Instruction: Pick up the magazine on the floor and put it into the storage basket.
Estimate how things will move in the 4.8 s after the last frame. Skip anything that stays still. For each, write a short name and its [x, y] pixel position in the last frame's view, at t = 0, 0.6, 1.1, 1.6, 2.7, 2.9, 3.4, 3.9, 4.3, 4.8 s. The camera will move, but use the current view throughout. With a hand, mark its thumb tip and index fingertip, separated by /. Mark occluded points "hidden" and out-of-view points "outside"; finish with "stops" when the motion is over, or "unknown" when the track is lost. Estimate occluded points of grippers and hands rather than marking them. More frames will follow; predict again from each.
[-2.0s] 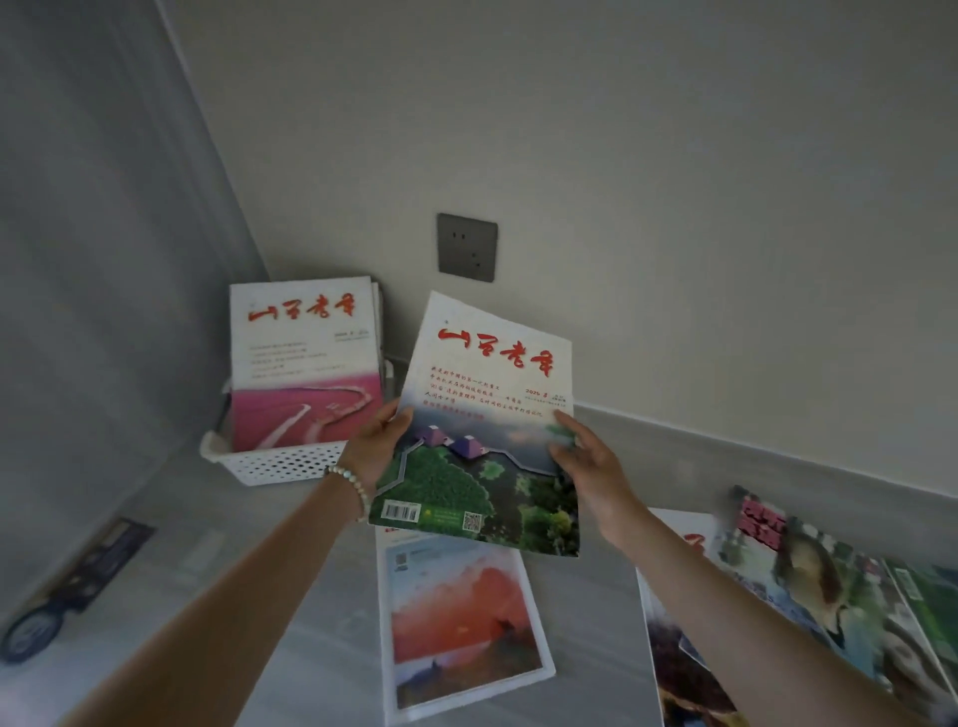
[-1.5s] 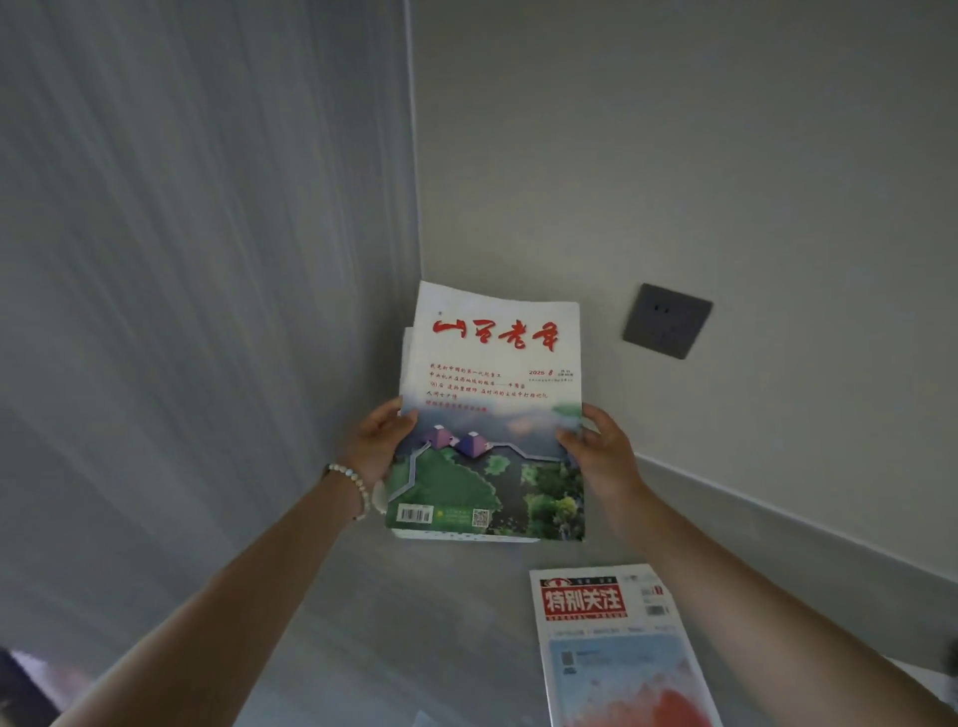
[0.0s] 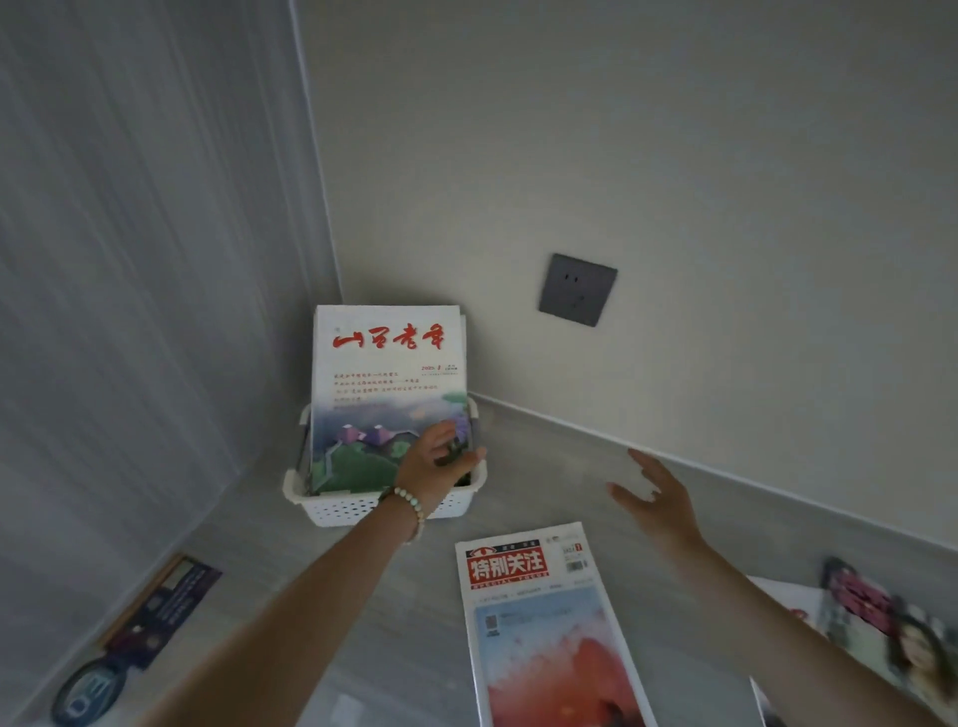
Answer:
white magazine with brown forest cover: [786, 622] [786, 622] outside [841, 649] [402, 386] [398, 379] [404, 410] [404, 371] [410, 396] [411, 397]
stack of magazines with pink-and-white front cover: [463, 367] [463, 367] [463, 367] [463, 367] hidden hidden [397, 405] [392, 362] [398, 380] [397, 380]
magazine with girl in hat and pink title: [891, 637] [884, 686] [876, 687] [890, 688] hidden hidden hidden hidden hidden hidden
left hand: [483, 451]/[464, 424] [757, 657]/[720, 651] [812, 724]/[795, 704] [779, 619]/[778, 582] [330, 396]/[330, 372] [331, 392]/[328, 370] [347, 369]/[349, 377] [333, 352]/[330, 336] [346, 383]/[334, 363] [345, 405]/[329, 372]
right hand: [606, 487]/[624, 452] outside/[856, 695] outside/[865, 709] [862, 697]/[858, 654] [457, 408]/[463, 400] [449, 403]/[456, 395] [441, 377]/[446, 384] [446, 357]/[454, 333] [429, 390]/[453, 360] [437, 419]/[463, 384]

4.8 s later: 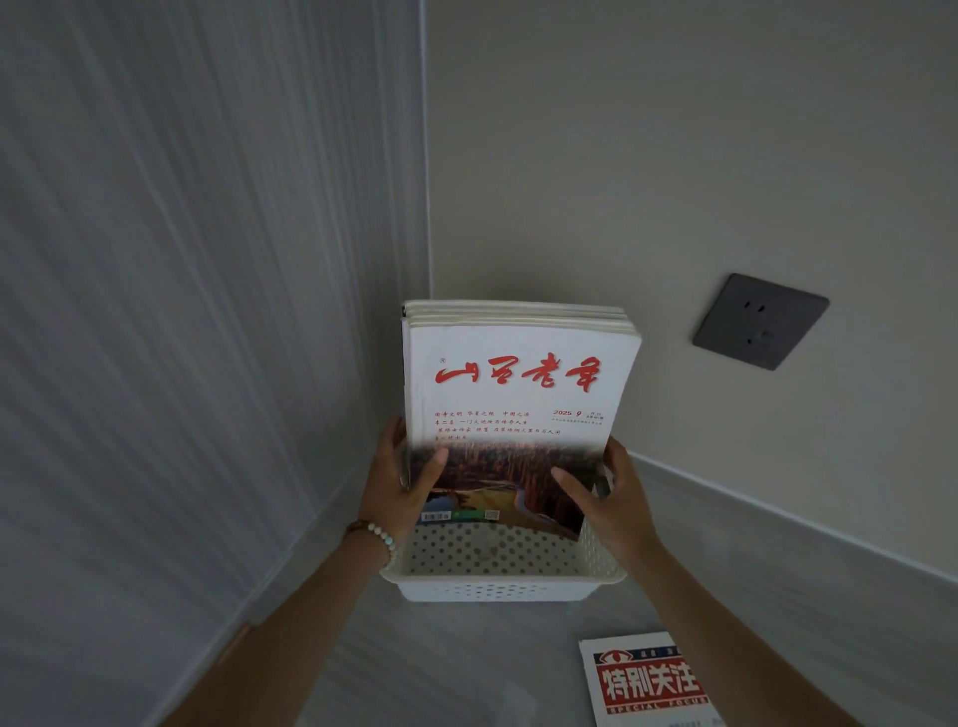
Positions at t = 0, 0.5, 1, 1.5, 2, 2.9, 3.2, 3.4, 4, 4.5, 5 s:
white magazine with brown forest cover: [509, 438] [482, 412] stops
stack of magazines with pink-and-white front cover: [510, 427] [486, 407] stops
left hand: [444, 454]/[429, 414] [501, 507]/[474, 456] outside/[825, 643] outside outside outside outside outside outside outside outside/[956, 629]
right hand: [555, 476]/[583, 430] [626, 527]/[653, 478] outside outside outside outside outside outside unknown

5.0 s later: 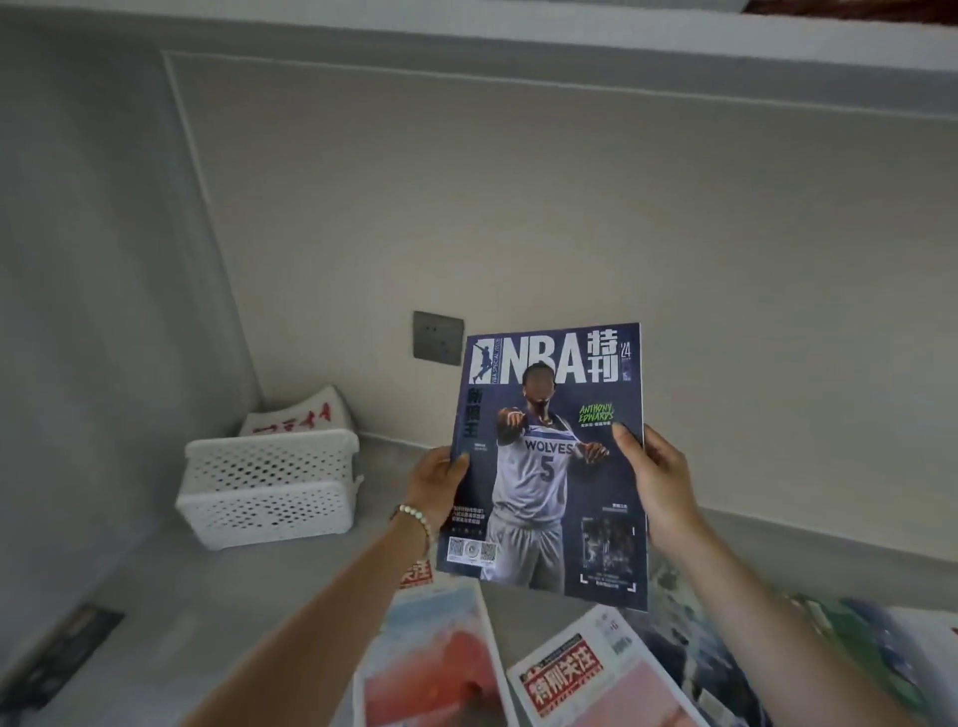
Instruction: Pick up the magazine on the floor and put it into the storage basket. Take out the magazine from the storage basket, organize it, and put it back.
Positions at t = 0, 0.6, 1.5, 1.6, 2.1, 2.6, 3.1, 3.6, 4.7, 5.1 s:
white magazine with brown forest cover: [296, 420] [296, 420] [296, 420] [296, 420] [296, 420] [296, 420] [298, 437] [277, 442] [262, 485] [254, 514]
stack of magazines with pink-and-white front cover: [302, 417] [302, 417] [302, 417] [302, 417] [302, 417] [302, 417] [295, 433] [273, 438] [260, 480] [253, 506]
white perforated storage basket: [269, 487] [269, 487] [269, 487] [269, 487] [287, 498] [310, 504] [304, 498] [284, 537] [237, 609] [237, 609]
dark blue NBA magazine: [548, 462] [356, 436] [436, 592] [435, 593] [433, 590] [400, 532] stops
left hand: [468, 459]/[474, 465] [231, 423]/[233, 415] [274, 464]/[251, 436] [281, 465]/[256, 437] [267, 448]/[221, 425] [243, 427]/[205, 445] [241, 425]/[203, 444] [139, 486]/[179, 480] [198, 457]/[196, 457] [202, 475]/[199, 474]
right hand: [613, 429]/[607, 414] [397, 397]/[395, 386] [464, 548]/[471, 551] [461, 548]/[468, 554] [434, 506]/[463, 504] [310, 420]/[322, 439] [312, 420]/[330, 417] [299, 407]/[310, 394] [291, 452]/[305, 440] [283, 452]/[298, 438]

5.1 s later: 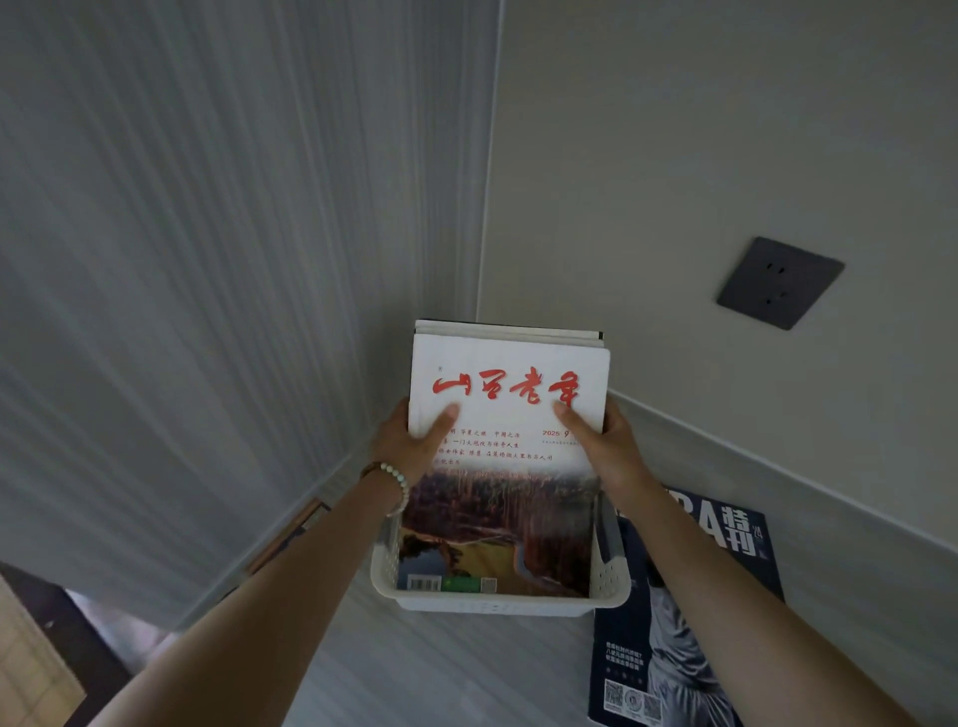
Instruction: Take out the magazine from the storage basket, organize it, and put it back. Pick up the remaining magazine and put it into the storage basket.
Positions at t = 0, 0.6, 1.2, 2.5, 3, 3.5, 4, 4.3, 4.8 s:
dark blue NBA magazine: [686, 618] [686, 618] [692, 623] [564, 408] [504, 461] stops
left hand: [458, 407]/[445, 399] [536, 430]/[472, 372] [649, 573]/[594, 509] [490, 404]/[481, 384] [448, 467]/[421, 444] [575, 494]/[531, 445] outside outside outside
right hand: [555, 404]/[564, 386] [654, 465]/[656, 448] [765, 632]/[767, 635] [663, 425]/[670, 396] [583, 478]/[593, 460] [699, 522]/[696, 501] outside outside outside

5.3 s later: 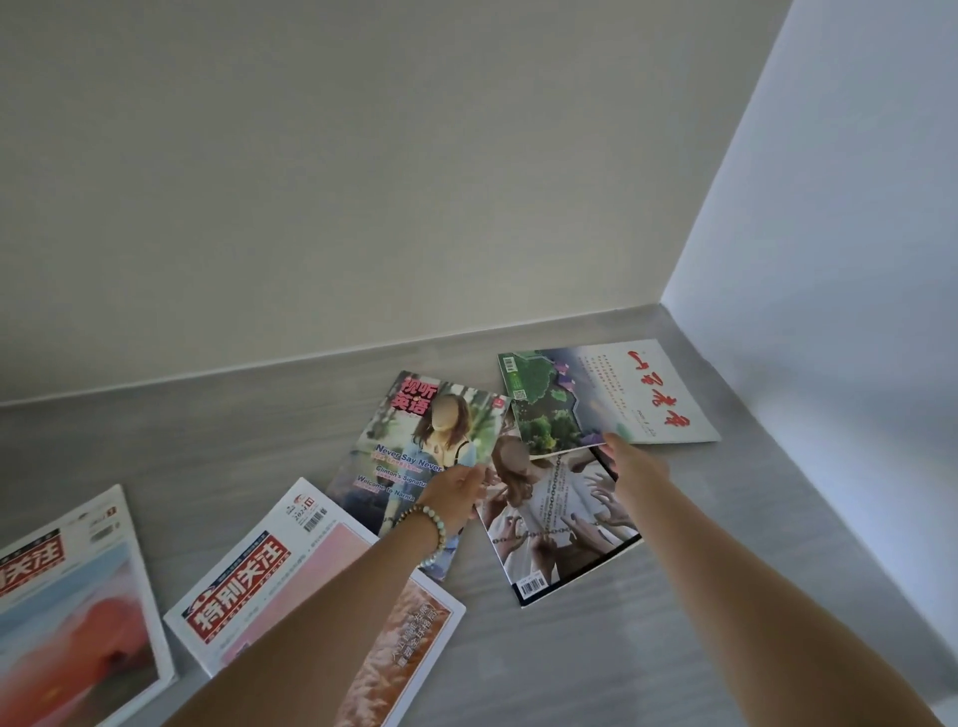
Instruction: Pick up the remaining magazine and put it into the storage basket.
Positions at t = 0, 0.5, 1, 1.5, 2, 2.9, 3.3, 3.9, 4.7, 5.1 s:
white magazine with green landscape cover: [602, 397] [620, 353] [211, 386] outside outside outside stops
black-bordered magazine with woman in white: [557, 510] [557, 510] [557, 510] [557, 510] [557, 510] [557, 510] [557, 510] [540, 493] [393, 475] [321, 615]
left hand: [481, 463]/[487, 484] [413, 430]/[426, 452] [74, 406]/[161, 422] outside outside [3, 682]/[9, 666] [267, 552]/[263, 542] [424, 565]/[395, 510] [263, 556]/[258, 535] [104, 679]/[25, 679]
right hand: [591, 444]/[598, 453] [620, 344]/[612, 347] [266, 284]/[269, 308] outside outside [114, 589]/[150, 564] [403, 484]/[422, 477] [563, 501]/[585, 491] [460, 459]/[462, 470] [370, 548]/[390, 521]

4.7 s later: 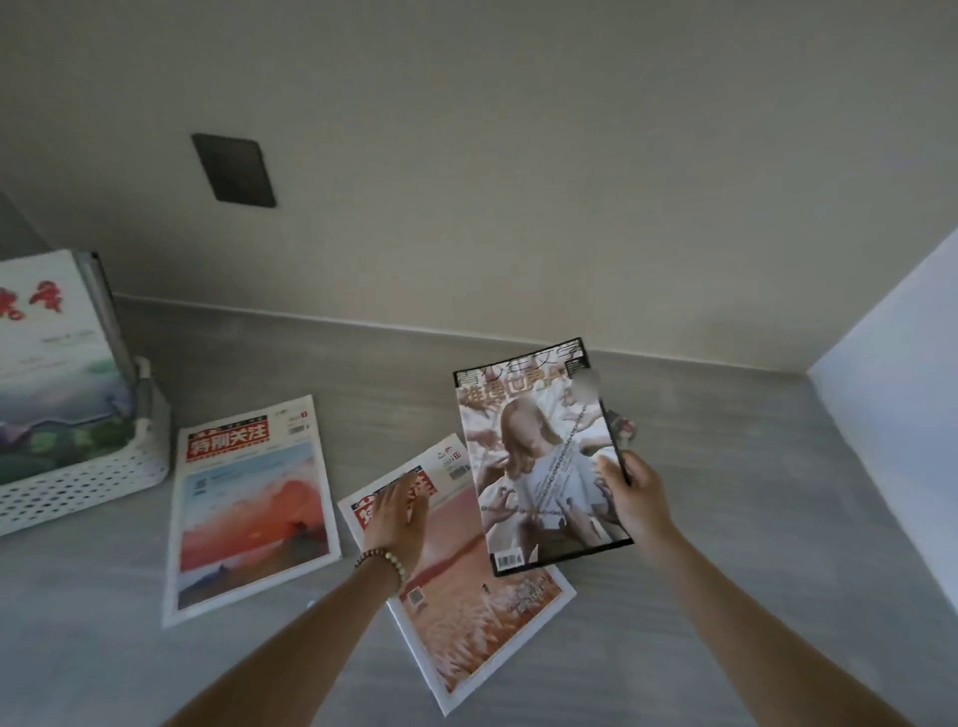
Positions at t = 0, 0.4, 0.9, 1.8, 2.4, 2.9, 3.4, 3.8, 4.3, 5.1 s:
Special Focus magazine with blue and red cover: [251, 505] [251, 505] [262, 498] [47, 354] [4, 385] outside stops
Special Focus magazine with pink field cover: [457, 567] [457, 567] [457, 567] [457, 567] [457, 567] [457, 567] [457, 567] [498, 649] [338, 494] [4, 383]
black-bordered magazine with woman in white: [540, 456] [445, 553] [438, 558] [336, 498] [336, 498] [336, 498] [444, 554] [461, 554] [448, 532] [341, 444]
left hand: [420, 487]/[412, 469] [288, 539]/[235, 519] [272, 548]/[179, 542] outside outside [1, 435]/outside [360, 529]/[359, 537] [396, 544]/[415, 539] [319, 459]/[327, 457] outside
right hand: [599, 461]/[597, 471] [499, 511]/[513, 496] [495, 523]/[519, 519] [150, 386]/[146, 376] [101, 407]/[110, 399] [210, 426]/[223, 412] [486, 500]/[503, 488] [509, 528]/[518, 513] [427, 475]/[445, 455] [57, 371]/[76, 361]

